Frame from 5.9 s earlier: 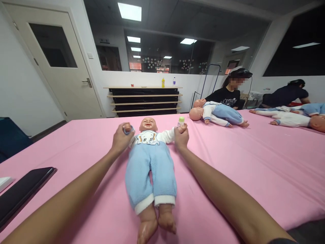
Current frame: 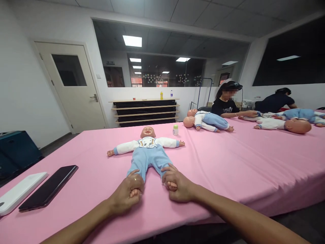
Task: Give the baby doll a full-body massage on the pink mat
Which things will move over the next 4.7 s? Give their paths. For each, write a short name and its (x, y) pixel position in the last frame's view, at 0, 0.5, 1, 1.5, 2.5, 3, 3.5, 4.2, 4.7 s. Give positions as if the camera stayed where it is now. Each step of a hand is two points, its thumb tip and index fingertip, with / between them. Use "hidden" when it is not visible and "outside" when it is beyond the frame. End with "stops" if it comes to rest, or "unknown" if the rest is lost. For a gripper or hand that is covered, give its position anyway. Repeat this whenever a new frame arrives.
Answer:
left hand: (137, 196)/(141, 197) (139, 197)/(144, 195) (141, 154)/(145, 151) (146, 128)/(148, 124) (147, 149)/(148, 143) (144, 152)/(147, 144) (145, 152)/(147, 144) stops
right hand: (174, 192)/(169, 190) (170, 195)/(170, 192) (168, 156)/(164, 155) (170, 117)/(169, 117) (149, 146)/(144, 142) (150, 146)/(148, 141) stops

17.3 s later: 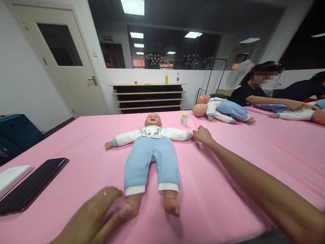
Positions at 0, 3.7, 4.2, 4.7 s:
left hand: (121, 205)/(123, 199) (151, 121)/(147, 122) unknown
right hand: (196, 129)/(199, 132) (170, 139)/(172, 137) (196, 174)/(200, 174) (189, 147)/(190, 147)

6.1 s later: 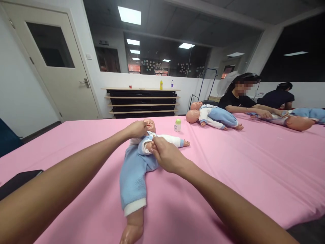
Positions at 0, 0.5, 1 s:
right hand: (155, 148)/(156, 149) (192, 201)/(196, 203) (176, 163)/(176, 163)

